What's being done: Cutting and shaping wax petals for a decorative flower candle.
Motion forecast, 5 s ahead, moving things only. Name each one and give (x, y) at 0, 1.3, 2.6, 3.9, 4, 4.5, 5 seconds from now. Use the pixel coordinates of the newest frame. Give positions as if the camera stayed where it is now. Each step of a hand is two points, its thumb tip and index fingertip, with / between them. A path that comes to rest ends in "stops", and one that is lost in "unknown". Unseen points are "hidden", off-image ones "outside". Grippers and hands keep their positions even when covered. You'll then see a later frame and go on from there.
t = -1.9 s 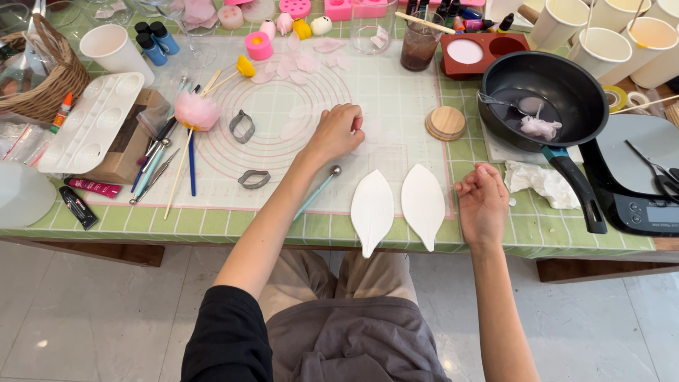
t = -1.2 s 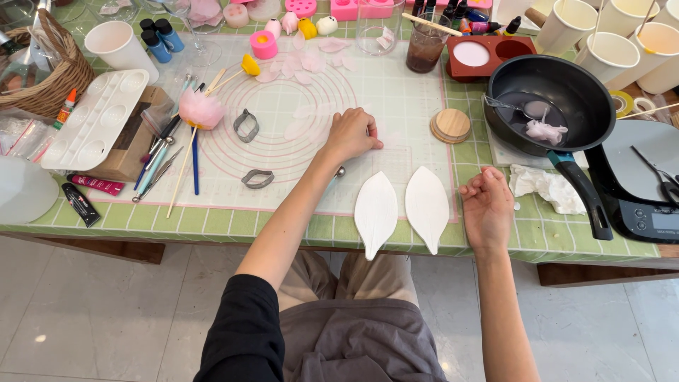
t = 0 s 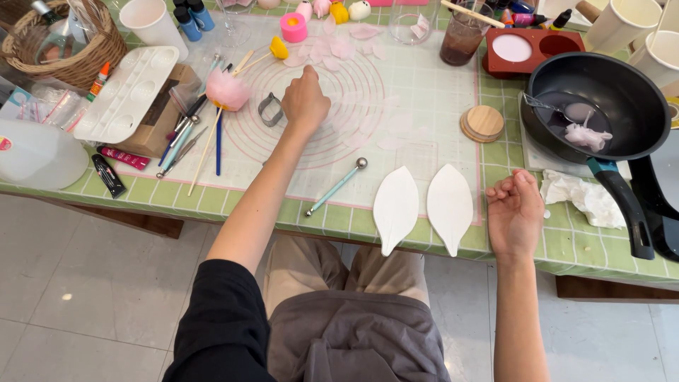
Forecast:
thin metal needle tool: hidden hidden hidden hidden (172, 143) (298, 192) (324, 179)
left hand: (316, 97)/(312, 78) (306, 84)/(305, 85) (183, 156)/(181, 148) (180, 144)/(165, 135) (157, 158)/(151, 151) (299, 196)/(299, 182) (321, 196)/(321, 185)
right hand: (523, 176)/(517, 173) (527, 176)/(521, 173) (532, 176)/(529, 184) (536, 176)/(532, 176) stops

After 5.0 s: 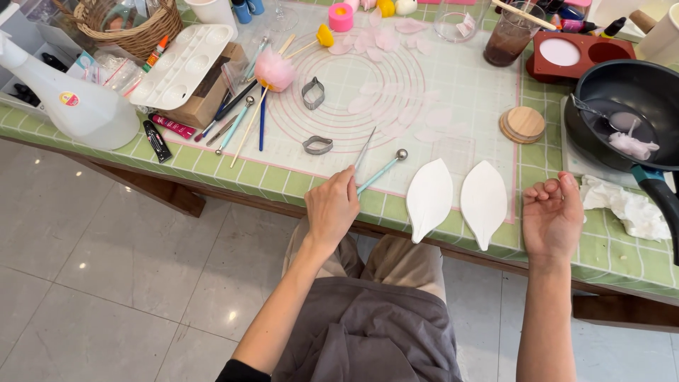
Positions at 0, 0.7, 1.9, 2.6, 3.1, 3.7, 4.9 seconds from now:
teal ball tool with large steel ball: (378, 174) (378, 174) (378, 174) (378, 174) (378, 174) (331, 174) (287, 143)
thin metal needle tool: (359, 159) (367, 162) (373, 160) (300, 144) stops
translucent pink wax petal: hidden hidden hidden hidden hidden (431, 107) (494, 224)
left hand: (351, 178)/(352, 168) (358, 180)/(361, 173) (364, 180)/(367, 168) (299, 160)/(295, 147) (379, 187)/(363, 183) (325, 174)/(322, 172) (398, 193)/(404, 183)
right hand: (567, 177)/(563, 177) (569, 178)/(565, 179) (406, 148)/(418, 125) (385, 139)/(405, 132) (392, 133)/(399, 127) (440, 105)/(438, 104) (503, 246)/(497, 232)

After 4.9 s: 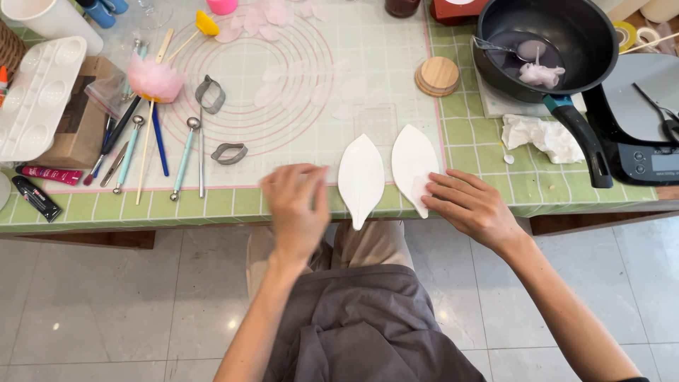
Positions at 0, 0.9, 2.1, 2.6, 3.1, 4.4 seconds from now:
white leaf-shaped silicone veiner half: (361, 179) (361, 179) (361, 179) (361, 179) (361, 179) (419, 156)
left hand: (324, 182)/(326, 170) (414, 182)/(423, 175) (421, 176)/(419, 174) (417, 169)/(416, 165) (379, 156)/(380, 150) (426, 200)/(399, 159)
right hand: (435, 206)/(426, 196) (433, 227)/(433, 200) (428, 228)/(427, 205) (426, 228)/(425, 205) (428, 229)/(426, 206) (436, 157)/(436, 139)

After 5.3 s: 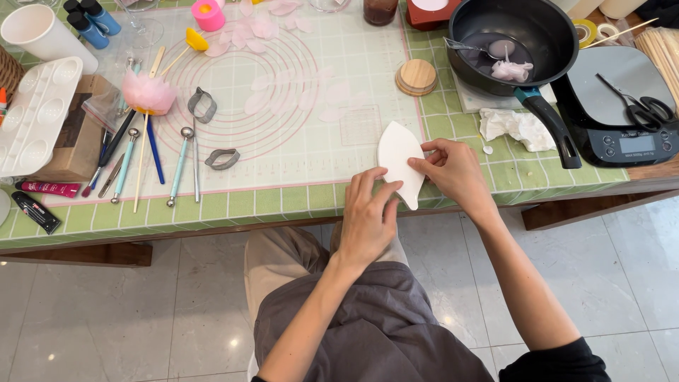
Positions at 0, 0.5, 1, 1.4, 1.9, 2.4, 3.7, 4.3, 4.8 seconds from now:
white leaf-shaped silicone veiner half: (401, 160) (389, 157) (384, 163) (388, 166) (389, 160) (394, 155) stops
white leaf-shaped silicone veiner half: (402, 166) (397, 161) (396, 164) (400, 164) (399, 159) (403, 154) (404, 152) (404, 154) (403, 157)
left hand: (395, 203)/(400, 184) (406, 198)/(407, 193) (396, 195)/(407, 190) (398, 196)/(399, 174) (393, 178)/(399, 174) (399, 190)/(402, 160) (389, 164)/(398, 155) (397, 176)/(393, 159) (396, 176)/(399, 149)
right hand: (412, 162)/(423, 151) (425, 194)/(413, 179) (413, 195)/(412, 182) (419, 187)/(417, 176) (410, 194)/(418, 169) (417, 176)/(418, 167) (412, 176)/(413, 151) (424, 166)/(409, 153) (414, 169)/(407, 153)

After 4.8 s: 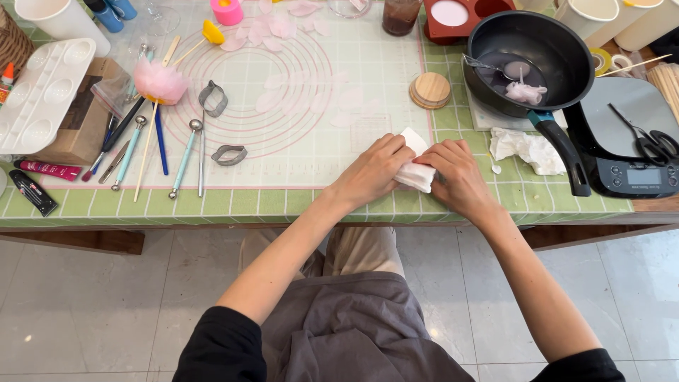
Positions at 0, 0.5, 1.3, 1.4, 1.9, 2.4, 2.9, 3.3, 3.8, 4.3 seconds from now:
white leaf-shaped silicone veiner half: (415, 161) (414, 162) (411, 158) (411, 159) (413, 157) (413, 160) (413, 164) (403, 149) (344, 187) (340, 191)
left hand: (406, 184)/(412, 157) (409, 187)/(408, 167) (404, 182)/(407, 182) (405, 183)/(406, 185) (425, 196)/(419, 178) (418, 199)/(411, 186) (420, 187)/(411, 186) (388, 141)/(389, 149) (334, 227)/(330, 215) (412, 204)/(411, 181)
right hand: (425, 178)/(419, 162) (427, 174)/(418, 162) (428, 193)/(425, 175) (429, 192)/(424, 178) (425, 197)/(426, 184) (441, 191)/(418, 197) (428, 204)/(414, 199) (421, 213)/(412, 200) (421, 214)/(411, 201) (417, 206)/(411, 199)

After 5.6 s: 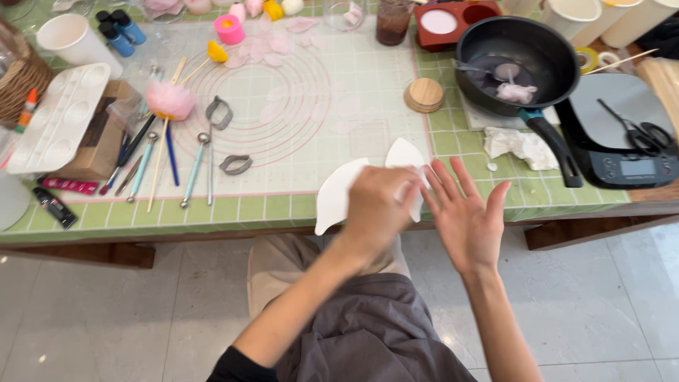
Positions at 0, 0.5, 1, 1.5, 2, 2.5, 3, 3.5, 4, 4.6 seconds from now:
teal ball tool with large steel ball: (194, 171) (194, 171) (176, 150) (396, 224) (398, 220) (396, 216) (392, 208) (386, 198) (385, 191) (410, 207)
translucent pink wax petal: (416, 187) (436, 206) (415, 208) (422, 209) (424, 213) (423, 209) (417, 204) (414, 196) (410, 198) (426, 224)
left hand: (418, 184)/(419, 176) (276, 167)/(282, 186) (180, 161)/(176, 163) (396, 232)/(391, 225) (396, 226)/(384, 231) (397, 219)/(384, 220) (394, 212)/(381, 213) (385, 202)/(377, 207) (400, 196)/(399, 196) (422, 217)/(403, 200)
right hand: (498, 183)/(447, 160) (483, 175)/(417, 151) (464, 171)/(398, 149) (471, 178)/(410, 154) (468, 180)/(424, 164) (425, 199)/(424, 160) (439, 190)/(412, 159) (420, 202)/(409, 161) (416, 207)/(403, 164) (472, 184)/(417, 156)

